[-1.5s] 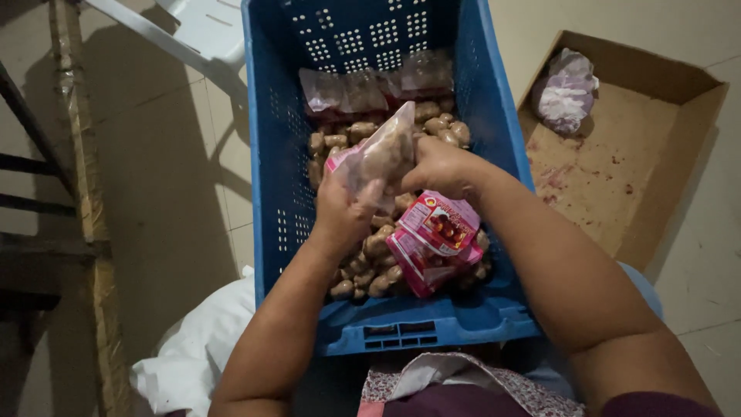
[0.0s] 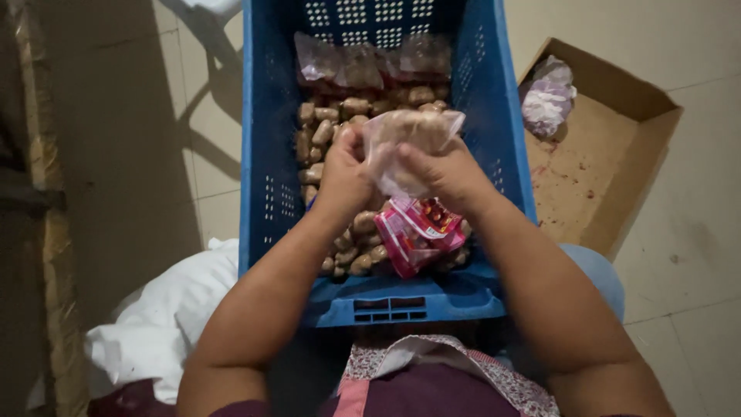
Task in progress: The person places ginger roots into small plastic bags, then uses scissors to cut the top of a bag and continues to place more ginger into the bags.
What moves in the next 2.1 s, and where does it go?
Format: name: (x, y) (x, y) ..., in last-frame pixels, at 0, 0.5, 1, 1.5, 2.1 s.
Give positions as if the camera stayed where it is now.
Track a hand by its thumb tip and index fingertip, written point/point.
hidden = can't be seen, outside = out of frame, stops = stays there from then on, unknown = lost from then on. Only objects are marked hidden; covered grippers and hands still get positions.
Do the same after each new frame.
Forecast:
clear and pink plastic bag of ginger: (408, 146) (409, 136) (430, 117) (439, 114) (441, 124)
left hand: (394, 146)/(380, 136) (384, 177)/(395, 121) (394, 163)/(395, 101) (416, 123)/(412, 108) (412, 135)/(410, 140)
right hand: (390, 144)/(394, 134) (389, 166)/(401, 154) (420, 123)/(406, 142) (450, 92)/(412, 116) (460, 81)/(411, 105)

